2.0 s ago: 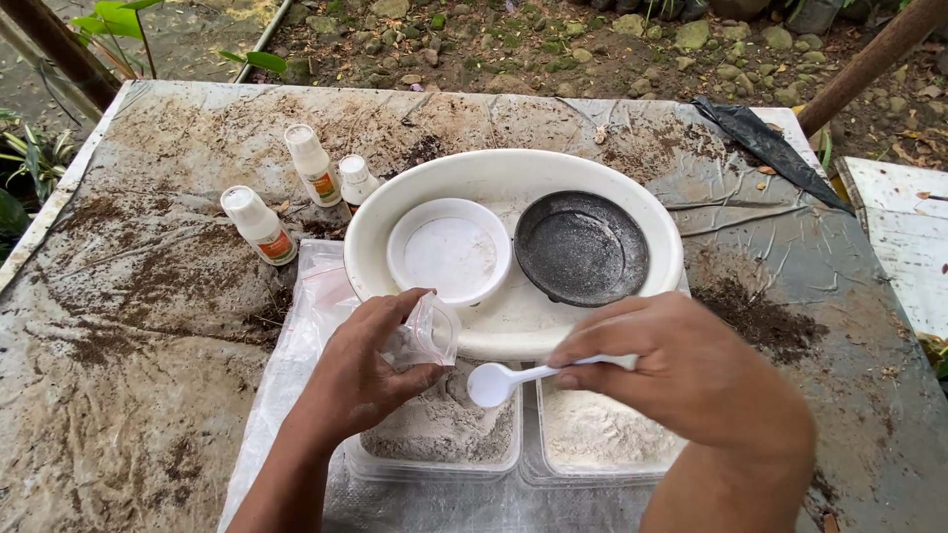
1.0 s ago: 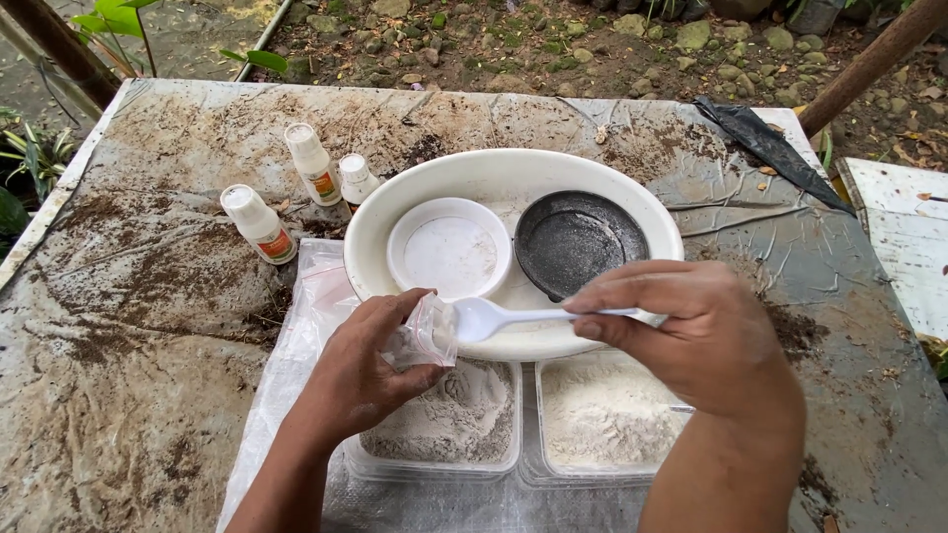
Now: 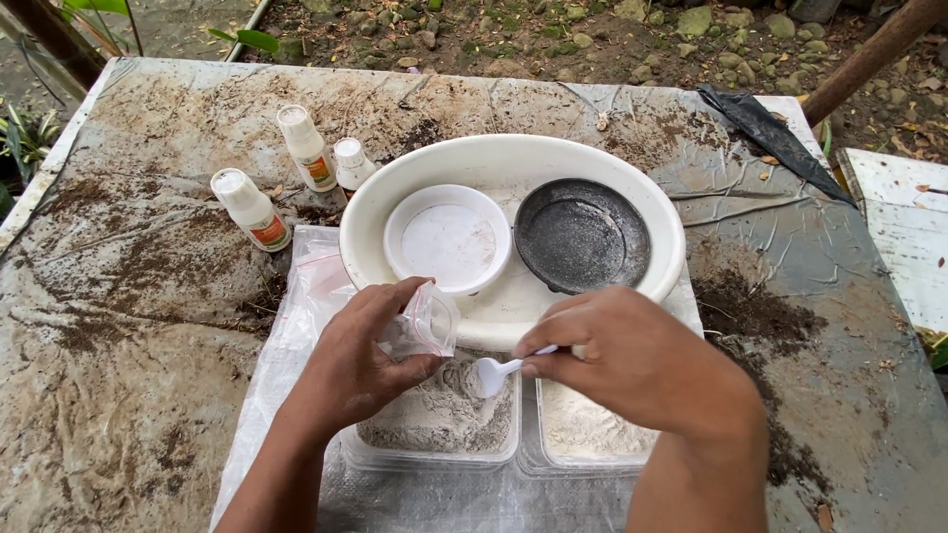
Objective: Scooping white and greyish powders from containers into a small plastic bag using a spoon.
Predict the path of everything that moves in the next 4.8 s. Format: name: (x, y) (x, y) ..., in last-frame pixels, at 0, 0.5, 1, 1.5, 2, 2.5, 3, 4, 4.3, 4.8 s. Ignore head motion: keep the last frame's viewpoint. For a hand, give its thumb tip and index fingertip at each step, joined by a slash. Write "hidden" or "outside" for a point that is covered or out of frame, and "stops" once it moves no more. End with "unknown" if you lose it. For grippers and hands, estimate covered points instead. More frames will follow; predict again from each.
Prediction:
white plastic spoon: (510, 366) (519, 366) (530, 360) (533, 312) (529, 321) (482, 368) (530, 359) (530, 344) (489, 372) (510, 362)
right hand: (517, 370)/(518, 364) (535, 370)/(532, 355) (556, 360)/(548, 345) (582, 322)/(578, 302) (566, 342)/(559, 319) (490, 374)/(490, 368) (556, 371)/(547, 353) (568, 356)/(562, 336) (495, 383)/(495, 375) (523, 374)/(521, 358)

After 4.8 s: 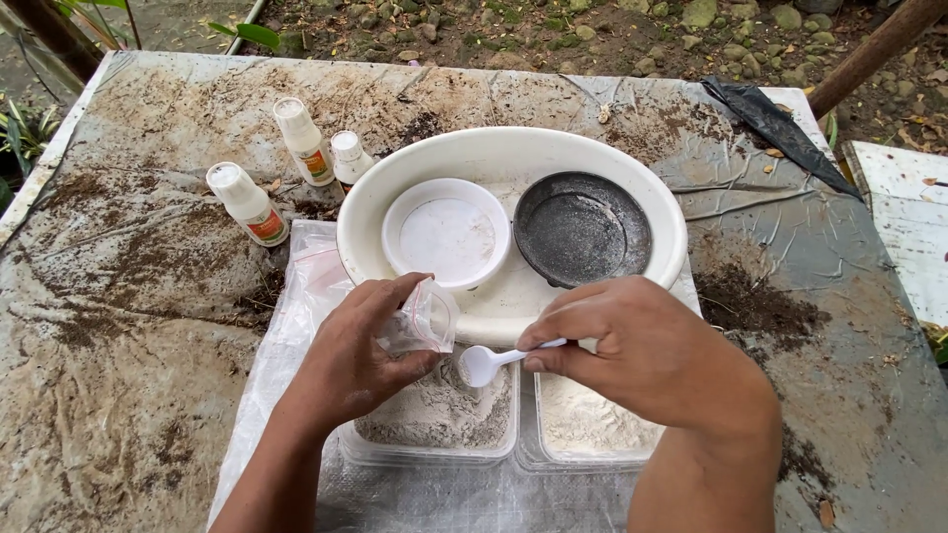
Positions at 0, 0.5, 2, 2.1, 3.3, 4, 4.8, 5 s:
white plastic spoon: (508, 357) (529, 304) (498, 369) (482, 372) (528, 351) (498, 360) (533, 335) (494, 315)
small clear zip bag: (421, 320) (421, 320) (414, 366) (418, 362) (415, 328) stops
left hand: (436, 361)/(425, 274) (436, 361)/(425, 276) (422, 411)/(438, 334) (425, 405)/(437, 327) (428, 364)/(421, 285) (430, 361)/(425, 285) (432, 371)/(428, 288) (436, 372)/(430, 287)
right hand: (521, 369)/(519, 353) (574, 325)/(566, 301) (505, 373)/(499, 371) (496, 372)/(491, 369) (556, 355)/(547, 337) (515, 362)/(510, 362) (588, 345)/(581, 323) (532, 336)/(520, 316)

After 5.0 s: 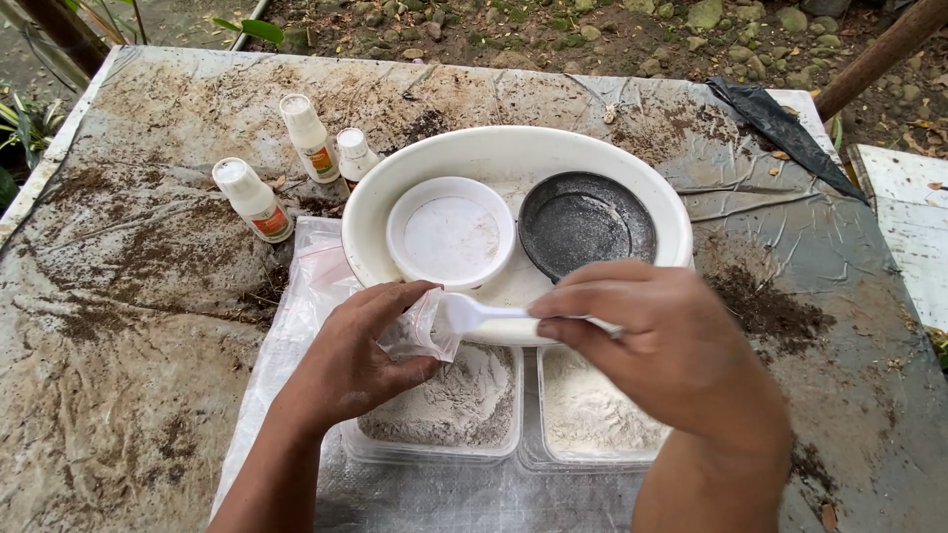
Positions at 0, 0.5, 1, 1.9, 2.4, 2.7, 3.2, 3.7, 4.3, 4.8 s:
white plastic spoon: (502, 312) (527, 369) (502, 352) (497, 316) (478, 364) (501, 354) (510, 320) (506, 366) (457, 382) (457, 382)
small clear zip bag: (424, 326) (423, 322) (422, 324) (416, 325) (423, 325) (424, 325) (417, 325) (397, 309) (422, 307) (454, 310)
left hand: (442, 369)/(436, 284) (434, 364)/(426, 282) (437, 366)/(427, 283) (436, 367)/(431, 282) (440, 366)/(430, 282) (436, 366)/(429, 282) (437, 369)/(431, 282) (423, 348)/(406, 266) (455, 350)/(410, 267) (438, 379)/(441, 295)
right hand: (541, 333)/(528, 313) (559, 381)/(552, 369) (531, 356)/(523, 344) (552, 339)/(538, 317) (497, 367)/(499, 365) (530, 361)/(522, 355) (569, 345)/(558, 315) (545, 385)/(531, 377) (442, 338)/(455, 338) (490, 286)/(480, 274)

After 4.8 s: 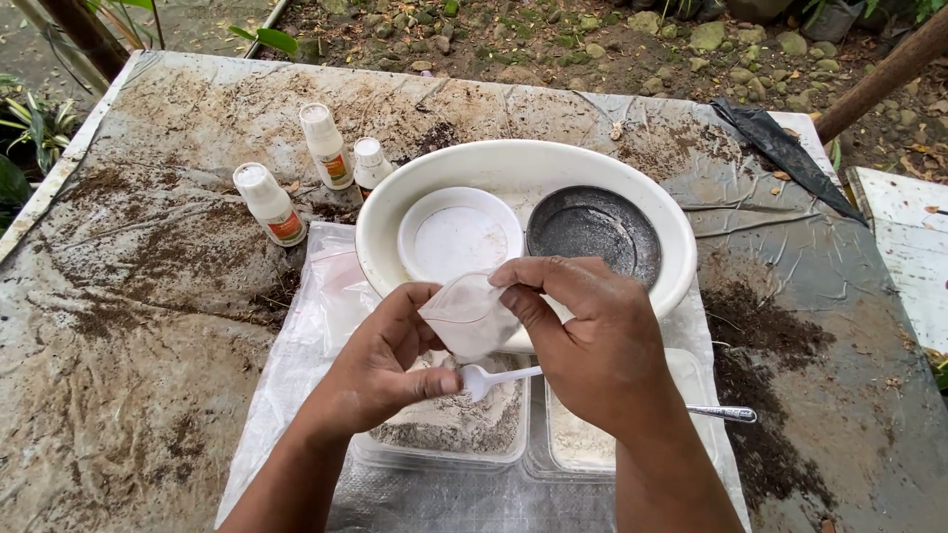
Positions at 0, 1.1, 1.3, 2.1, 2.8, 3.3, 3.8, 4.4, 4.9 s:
small clear zip bag: (471, 315) (454, 288) (462, 290) (440, 311) (436, 333) (435, 341) (433, 332) (429, 349) (425, 359)
left hand: (454, 382)/(456, 301) (413, 286)/(430, 275) (438, 320)/(442, 275) (460, 359)/(438, 280) (463, 340)/(455, 300) (469, 355)/(455, 297) (444, 356)/(454, 294) (443, 334)/(446, 309) (450, 350)/(447, 318)
right hand: (507, 292)/(498, 281) (496, 292)/(501, 290) (506, 282)/(517, 284) (441, 354)/(456, 338) (450, 377)/(441, 357) (469, 405)/(461, 361) (457, 367)/(467, 379) (437, 380)/(428, 371) (432, 397)/(427, 391)

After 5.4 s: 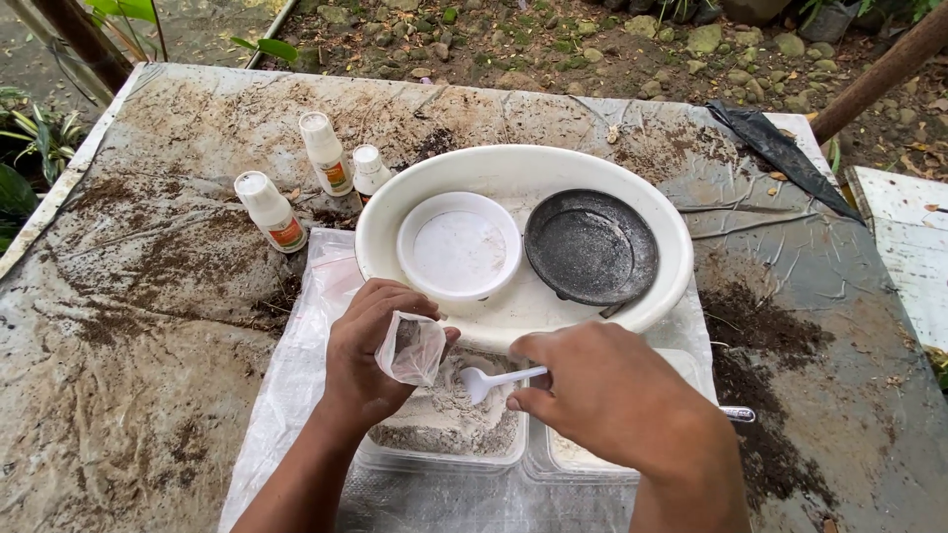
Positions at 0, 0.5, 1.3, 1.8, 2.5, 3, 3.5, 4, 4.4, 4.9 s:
white plastic spoon: (504, 379) (472, 369) (481, 360) (463, 370) (539, 360) (472, 340) (524, 375) (531, 402) (516, 404) (486, 393)
small clear zip bag: (410, 348) (402, 342) (406, 338) (413, 336) (420, 336) stops
left hand: (458, 337)/(436, 316) (449, 331)/(431, 312) (452, 335)/(431, 312) (454, 344)/(437, 314) (452, 350)/(442, 307) (445, 367)/(440, 300) (431, 363)/(441, 301) (424, 362)/(443, 303) (449, 362)/(438, 298) (426, 357)/(438, 300)
right hand: (515, 401)/(523, 379) (474, 383)/(491, 392) (490, 371)/(487, 358) (474, 378)/(467, 373) (589, 373)/(569, 345) (507, 371)/(492, 353) (527, 391)/(531, 393) (514, 405)/(529, 412) (498, 415)/(508, 421) (466, 408)/(478, 411)

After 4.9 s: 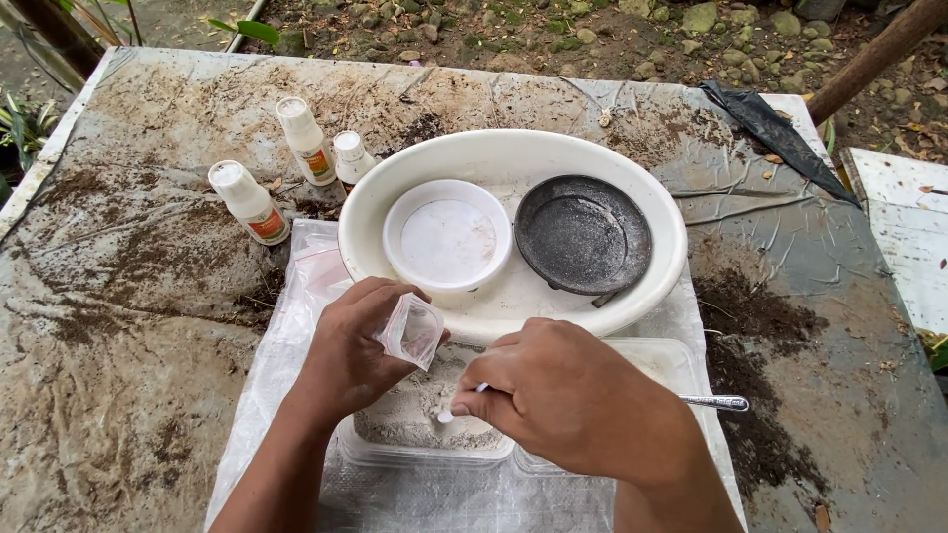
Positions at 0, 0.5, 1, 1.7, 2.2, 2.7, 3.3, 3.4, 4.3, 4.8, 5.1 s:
white plastic spoon: (474, 391) (470, 374) (529, 368) (505, 366) (516, 338) (449, 345) (459, 379) (450, 382) (522, 344) (446, 339) (515, 400)
left hand: (414, 352)/(426, 294) (418, 355)/(426, 295) (405, 362)/(423, 296) (420, 361)/(420, 291) (428, 369)/(418, 295) (426, 368)/(423, 294) (433, 353)/(422, 294) (429, 354)/(418, 289) (434, 364)/(417, 288) (418, 361)/(420, 287) (433, 355)/(423, 291)
right hand: (453, 407)/(467, 408) (476, 378)/(476, 379) (558, 373)/(551, 363) (520, 370)/(518, 363) (557, 352)/(548, 330) (502, 370)/(467, 373) (471, 398)/(472, 398) (464, 392)/(461, 389) (578, 360)/(566, 336) (503, 372)/(466, 369) (552, 428)/(533, 409)

